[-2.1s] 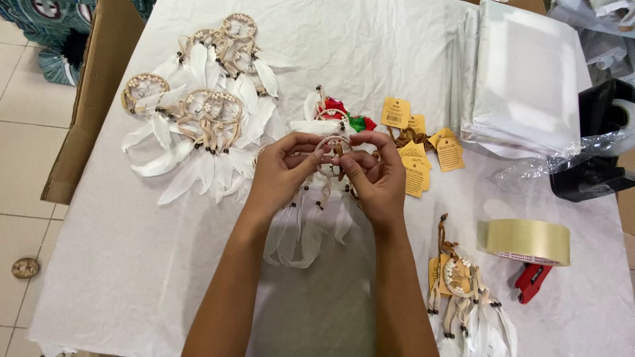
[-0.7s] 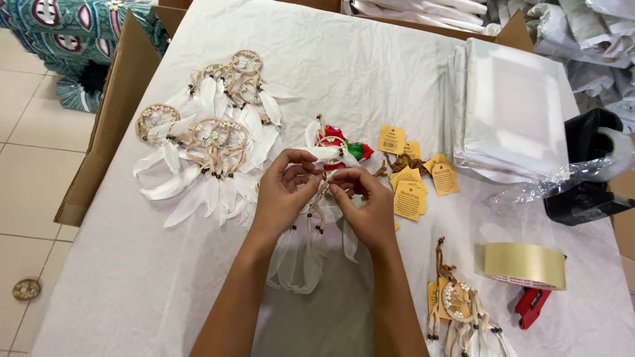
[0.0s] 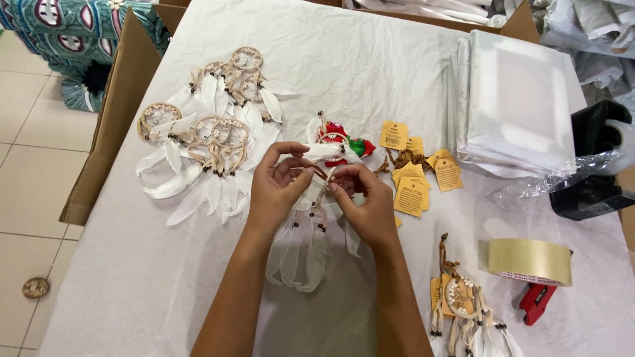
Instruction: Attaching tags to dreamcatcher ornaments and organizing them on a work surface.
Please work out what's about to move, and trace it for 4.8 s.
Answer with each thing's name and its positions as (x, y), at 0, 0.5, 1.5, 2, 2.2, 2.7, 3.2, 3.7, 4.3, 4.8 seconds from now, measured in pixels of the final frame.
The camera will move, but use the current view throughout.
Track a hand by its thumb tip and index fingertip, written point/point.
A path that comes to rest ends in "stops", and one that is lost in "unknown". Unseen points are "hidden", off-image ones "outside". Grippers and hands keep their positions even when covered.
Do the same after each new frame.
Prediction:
small dreamcatcher with white feathers: (314, 218) (319, 218) (311, 214) (312, 215) (313, 214) (314, 215) (328, 219) (327, 221) (324, 223) (321, 225)
yellow paper tag: (398, 222) (398, 222) (398, 222) (398, 222) (398, 222) (398, 222) (392, 221) (387, 219) (383, 183) (351, 188)
brown suede cord loop: (320, 174) (320, 173) (316, 169) (316, 169) (318, 169) (324, 182) (337, 183) (335, 175) stops
left hand: (314, 173)/(305, 151) (314, 164)/(322, 155) (302, 165)/(301, 148) (300, 161)/(294, 143) (297, 160)/(292, 144) (315, 171)/(310, 149) (336, 192)/(342, 179) (339, 184)/(338, 175) (339, 187)/(338, 178) (334, 186)/(337, 179)
right hand: (331, 183)/(334, 173) (324, 186)/(327, 179) (329, 185)/(333, 178) (328, 185)/(331, 173) (331, 185)/(332, 172) (335, 191)/(333, 179) (341, 186)/(342, 174) (374, 235)/(399, 212) (378, 176)/(386, 159) (348, 183)/(352, 176)

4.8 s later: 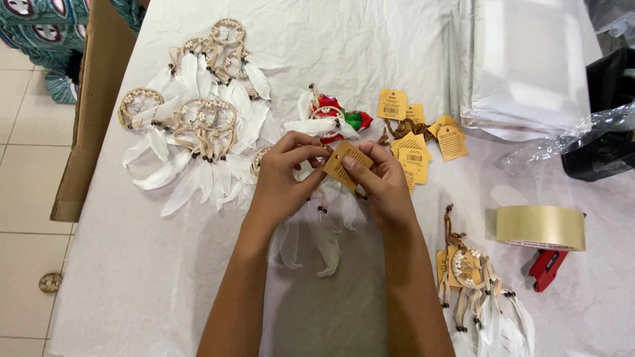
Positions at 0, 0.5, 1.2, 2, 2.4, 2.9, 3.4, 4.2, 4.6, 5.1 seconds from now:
yellow paper tag: (346, 165) (358, 157) (356, 158) (354, 158) (346, 165) (349, 171) (363, 174) (363, 173) (354, 175) (350, 174)
brown suede cord loop: (325, 152) (331, 152) (322, 145) (318, 143) (305, 137) (284, 134) (324, 151) (343, 160) (333, 162) (325, 154)
left hand: (328, 164)/(331, 156) (331, 163)/(334, 151) (323, 155)/(321, 145) (325, 148)/(329, 136) (310, 140)/(305, 128) (291, 140)/(278, 128) (311, 153)/(298, 137) (300, 152)/(289, 155) (310, 153)/(302, 150) (319, 154)/(314, 147)
right hand: (343, 160)/(347, 152) (358, 150)/(361, 136) (358, 153)/(354, 142) (357, 156)/(360, 133) (349, 161)/(352, 134) (350, 160)/(342, 149) (344, 147)/(346, 148) (354, 139)/(352, 142) (341, 150)/(334, 145) (327, 159)/(330, 155)

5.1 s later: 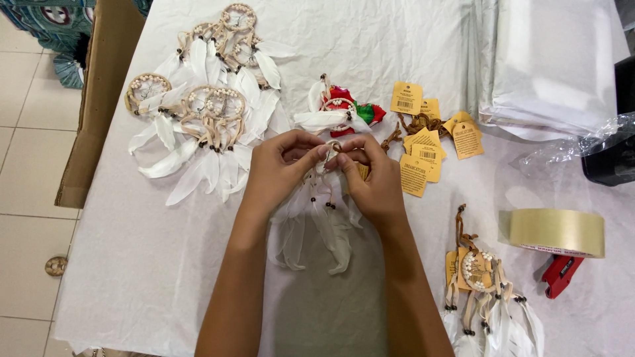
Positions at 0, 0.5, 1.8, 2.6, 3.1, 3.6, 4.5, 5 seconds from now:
yellow paper tag: (361, 172) (356, 174) (349, 144) (334, 155) (336, 157) (337, 159) stops
brown suede cord loop: (335, 149) (340, 139) (367, 170) (347, 145) hidden hidden hidden hidden
right hand: (337, 154)/(340, 150) (346, 141)/(347, 138) (357, 147)/(362, 142) (349, 148)/(351, 145) (341, 145)/(340, 142) stops

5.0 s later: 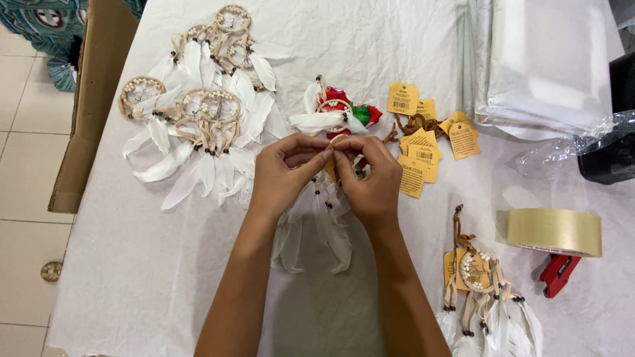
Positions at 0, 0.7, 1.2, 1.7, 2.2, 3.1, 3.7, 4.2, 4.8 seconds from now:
yellow paper tag: (333, 164) (334, 165) (334, 167) (332, 172) (333, 176) (344, 171) hidden hidden hidden
left hand: (334, 155)/(329, 141) (329, 155)/(327, 144) (331, 161)/(325, 148) (328, 163)/(318, 154) (329, 163)/(318, 156) (321, 166)/(315, 159) (319, 155)/(305, 153) (326, 151)/(316, 145) (321, 144)/(308, 139)
right hand: (334, 149)/(335, 145) (337, 152)/(339, 147) (335, 155)/(334, 147) (331, 160)/(333, 154) (331, 160)/(332, 155) (328, 159)/(319, 140) (332, 155)/(330, 140) (327, 157)/(327, 140) (322, 156)/(330, 145)

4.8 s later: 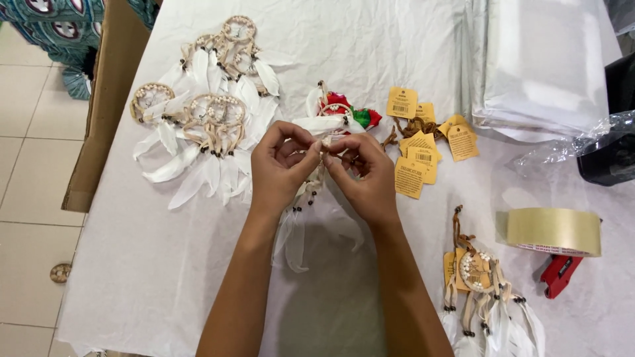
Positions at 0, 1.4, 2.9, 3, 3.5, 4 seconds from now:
left hand: (321, 145)/(308, 140) (314, 142)/(319, 152) (319, 141)/(311, 139) (326, 146)/(316, 140) (335, 158)/(321, 142) (328, 160)/(328, 143)
right hand: (322, 156)/(329, 146) (343, 147)/(330, 142) (330, 157)/(327, 145) (332, 154)/(334, 143) stops

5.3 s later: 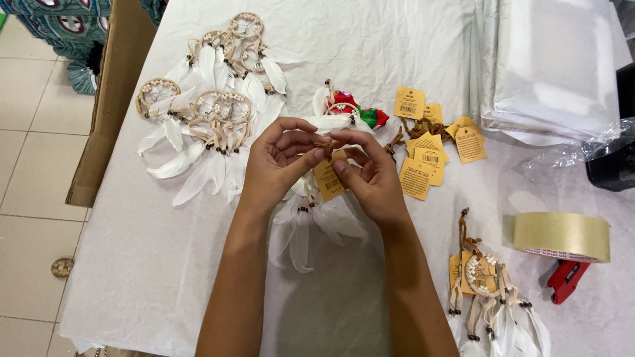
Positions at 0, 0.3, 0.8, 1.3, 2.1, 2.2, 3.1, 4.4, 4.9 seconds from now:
small dreamcatcher with white feathers: (310, 204) (309, 204) (308, 205) (307, 204) (307, 200) (307, 200) (306, 201) (299, 201) (297, 200)
yellow paper tag: (331, 176) (332, 181) (331, 179) (331, 178) (330, 160) (333, 162) (315, 174) stops
brown suede cord loop: (323, 146) (330, 157) (326, 155) (324, 152) (310, 135) (311, 137) (320, 140) (294, 129) (290, 129)
left hand: (326, 153)/(315, 128) (332, 163)/(315, 127) (325, 157)/(314, 130) (326, 151)/(321, 140) (301, 126)/(307, 130) (303, 127)/(309, 129) (318, 133)/(319, 133) (285, 117)/(291, 119) (275, 113)/(283, 114)
right hand: (334, 160)/(334, 133) (336, 162)/(333, 147) (337, 160)/(340, 164) (338, 156)/(333, 148) (331, 156)/(340, 134) (331, 154)/(339, 135) (317, 161)/(324, 149) (315, 160)/(328, 127) (305, 173)/(318, 166)

